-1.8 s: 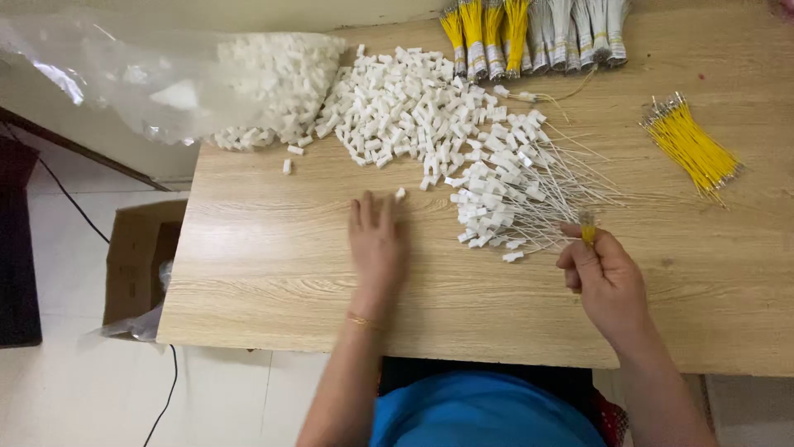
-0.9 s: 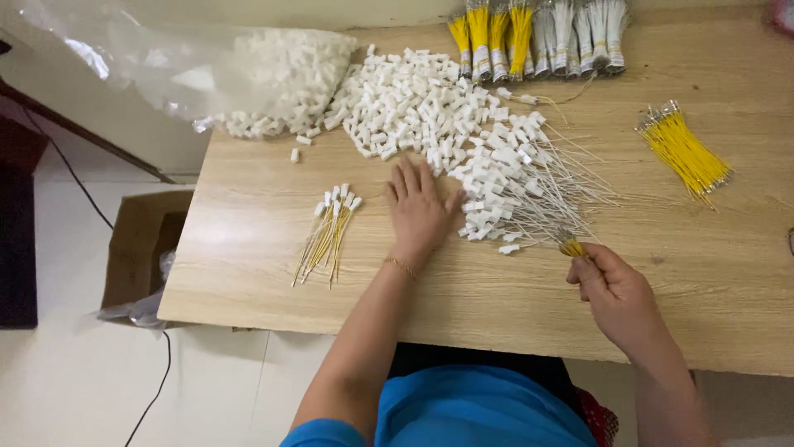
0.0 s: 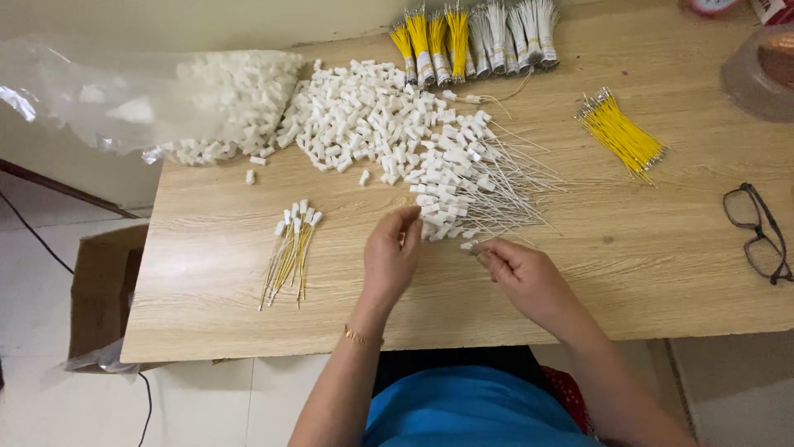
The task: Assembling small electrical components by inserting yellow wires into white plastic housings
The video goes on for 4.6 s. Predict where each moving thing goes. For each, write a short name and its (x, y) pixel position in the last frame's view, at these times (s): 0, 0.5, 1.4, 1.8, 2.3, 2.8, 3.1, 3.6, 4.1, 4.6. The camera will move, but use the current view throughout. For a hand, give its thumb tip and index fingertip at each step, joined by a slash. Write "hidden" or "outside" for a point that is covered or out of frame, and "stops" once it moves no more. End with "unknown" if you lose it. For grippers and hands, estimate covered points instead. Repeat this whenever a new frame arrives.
small bunch of yellow wires: (481, 253) (516, 229) (477, 234) (482, 233) (492, 233) (479, 241) (475, 240) (475, 240) (461, 243) (565, 198)
white housing with wire lead: hidden hidden (453, 231) (454, 233) (432, 230) (438, 238) (438, 241) (445, 240) (443, 244) (297, 219)
left hand: (420, 223)/(420, 211) (436, 217)/(438, 199) (445, 238)/(447, 227) (448, 235)/(452, 235) (435, 236)/(435, 225) (428, 237)/(438, 231) (428, 237)/(438, 232) (435, 239)/(442, 235) (438, 241)/(443, 239) (299, 227)/(305, 224)
right hand: (483, 252)/(471, 249) (501, 236)/(509, 246) (461, 238)/(464, 241) (463, 240)/(468, 241) (469, 235)/(477, 238) (458, 244)/(468, 236) (450, 245)/(458, 239) (462, 242)/(464, 240) (448, 248)/(456, 245) (556, 201)/(538, 204)

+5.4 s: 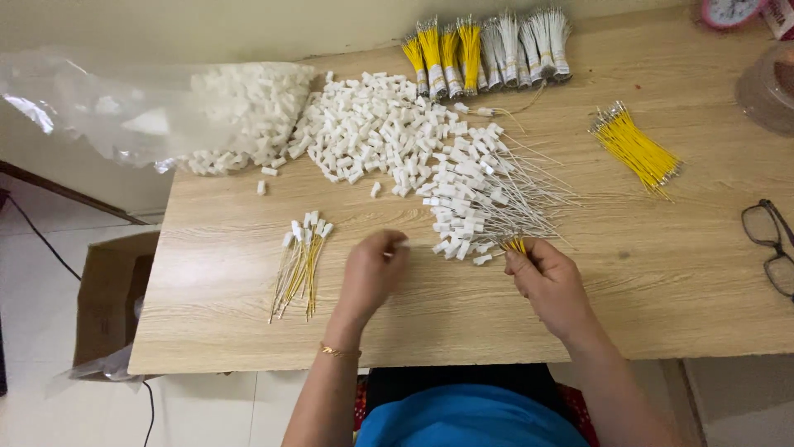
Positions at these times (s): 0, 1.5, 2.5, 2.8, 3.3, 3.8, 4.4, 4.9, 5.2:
small bunch of yellow wires: (516, 247) (503, 254) (488, 262) (474, 258) (569, 223) (543, 239) (511, 238) (501, 252) (495, 256)
white housing with wire lead: (395, 248) (455, 246) (458, 257) (448, 260) (311, 220) hidden hidden hidden hidden
white housing with wire lead: hidden hidden hidden hidden hidden hidden (466, 227) (468, 248) (437, 249)
left hand: (406, 250)/(407, 238) (444, 243)/(449, 237) (447, 244)/(453, 246) (438, 251)/(442, 249) (326, 221)/(311, 210) (471, 204)/(469, 183) (463, 236)/(466, 221) (459, 252)/(462, 247) (451, 254)/(446, 239)
right hand: (514, 256)/(508, 256) (478, 255)/(484, 262) (473, 261)/(478, 259) (466, 258)/(464, 259) (561, 224)/(547, 234) (536, 242)/(531, 250) (496, 237)/(497, 245) (483, 255)/(485, 260) (478, 255)/(480, 261)

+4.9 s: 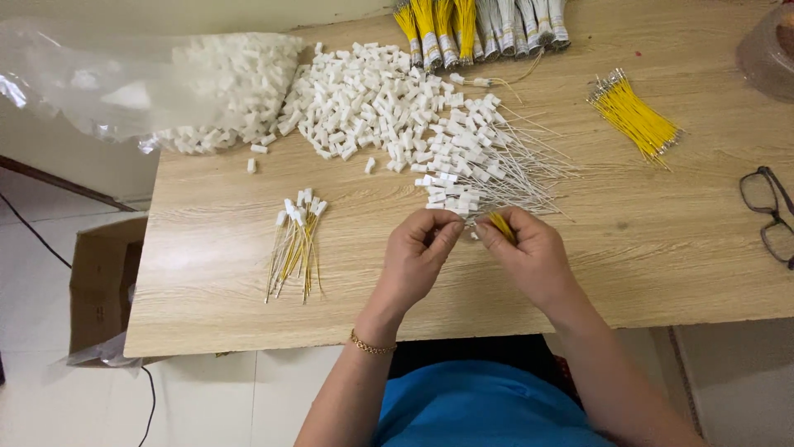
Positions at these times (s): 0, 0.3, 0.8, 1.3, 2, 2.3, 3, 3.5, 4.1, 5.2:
small bunch of yellow wires: (499, 223) (493, 228) (490, 226) (483, 231) (485, 233) (482, 233) (465, 234) (537, 213) (521, 220) (499, 217)
white housing with wire lead: (465, 221) (433, 223) (460, 228) (450, 225) (457, 228) (456, 227) (445, 234) (316, 203) hidden hidden
left hand: (457, 225)/(459, 220) (448, 227)/(442, 213) (451, 228)/(455, 214) (450, 232)/(446, 215) (445, 226)/(443, 215) (444, 223)/(443, 212) (434, 232)/(432, 220) (328, 201)/(322, 183) (412, 178)/(414, 168) (476, 209)/(477, 198)
right hand: (480, 227)/(482, 233) (476, 228)/(478, 234) (476, 225)/(481, 228) (470, 233)/(474, 235) (468, 229)/(473, 230) (473, 237)/(475, 237) (454, 240)/(462, 245) (526, 212)/(522, 223) (516, 223)/(511, 221) (492, 220)/(492, 228)

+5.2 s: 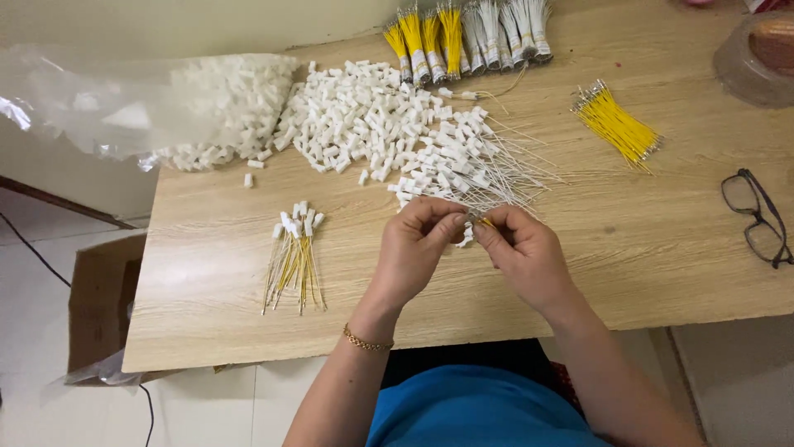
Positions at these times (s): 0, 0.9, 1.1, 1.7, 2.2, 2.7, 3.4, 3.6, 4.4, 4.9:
small bunch of yellow wires: (485, 223) (496, 231) (495, 233) (495, 235) (494, 235) (496, 232) (481, 227) (477, 234) (479, 214) (503, 215)
white housing with wire lead: (468, 223) (440, 216) (442, 220) (448, 220) (455, 230) (459, 230) (449, 223) (449, 229) (385, 203) hidden
left hand: (463, 216)/(464, 206) (441, 217)/(444, 199) (443, 219)/(447, 206) (447, 219)/(451, 208) (446, 223)/(449, 212) (450, 225)/(451, 218) (441, 214)/(443, 204) (441, 220)/(443, 210) (373, 210)/(379, 193) (380, 208)/(380, 191)
right hand: (479, 227)/(479, 234) (474, 221)/(475, 225) (473, 233)/(476, 235) (472, 231)/(478, 239) (473, 234)/(477, 239) (474, 235)/(475, 239) (464, 231)/(466, 232) (462, 230)/(467, 232) (480, 207)/(467, 220) (501, 218)/(497, 227)

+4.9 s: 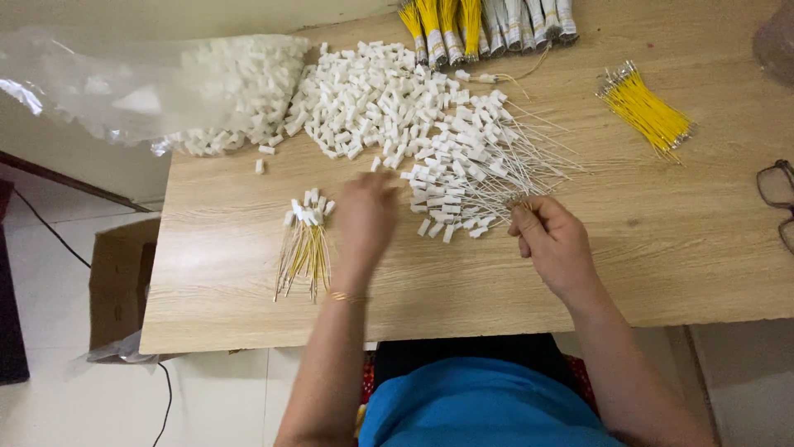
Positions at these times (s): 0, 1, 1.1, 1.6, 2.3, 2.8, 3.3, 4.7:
small bunch of yellow wires: (522, 205) (534, 211) (534, 208) (497, 220) (500, 238) (504, 234) (512, 225) (496, 238)
white housing with wire lead: hidden (468, 154) (471, 151) (477, 219) (473, 238) (475, 226) (452, 211) (459, 230)
left hand: (394, 195)/(394, 178) (471, 171)/(469, 154) (476, 162)/(472, 145) (474, 217)/(471, 208) (466, 231)/(471, 227) (468, 223)/(471, 223) (441, 208)/(449, 194) (446, 225)/(454, 214)
right hand: (520, 207)/(515, 217) (527, 212)/(521, 221) (526, 211)/(522, 223) (491, 224)/(490, 229) (482, 240)/(486, 250) (478, 231)/(481, 233) (487, 219)/(489, 227) (480, 238)/(480, 244)

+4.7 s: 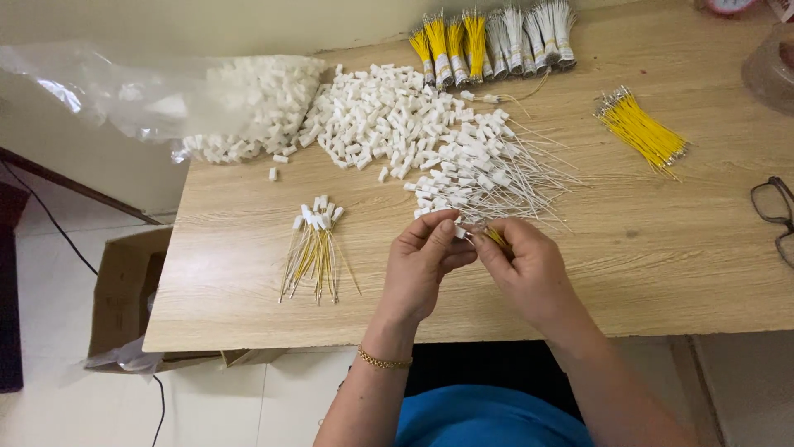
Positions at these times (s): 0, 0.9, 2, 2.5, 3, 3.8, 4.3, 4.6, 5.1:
small bunch of yellow wires: (495, 236) (541, 211) (491, 230) (489, 234) (496, 232) (503, 240) (497, 243) (496, 242) (476, 250)
white housing with wire lead: (460, 231) (330, 206) hidden hidden hidden hidden hidden hidden hidden
white housing with wire lead: hidden hidden (438, 215) (472, 233) (474, 235) (460, 231) (462, 235) (461, 236) (450, 239)
left hand: (448, 225)/(455, 216) (329, 207)/(327, 200) (431, 218)/(436, 204) (466, 234)/(469, 228) (463, 233)/(470, 230) (457, 231)/(460, 215) (460, 234)/(462, 218) (461, 236)/(464, 220) (455, 243)/(455, 225)
right hand: (479, 235)/(480, 242) (533, 213)/(518, 212) (482, 237)/(483, 241) (482, 237)/(479, 242) (483, 237)/(484, 240) (485, 240)/(491, 234) (477, 241)/(478, 238) (481, 245)/(485, 241) (469, 249)/(471, 246)

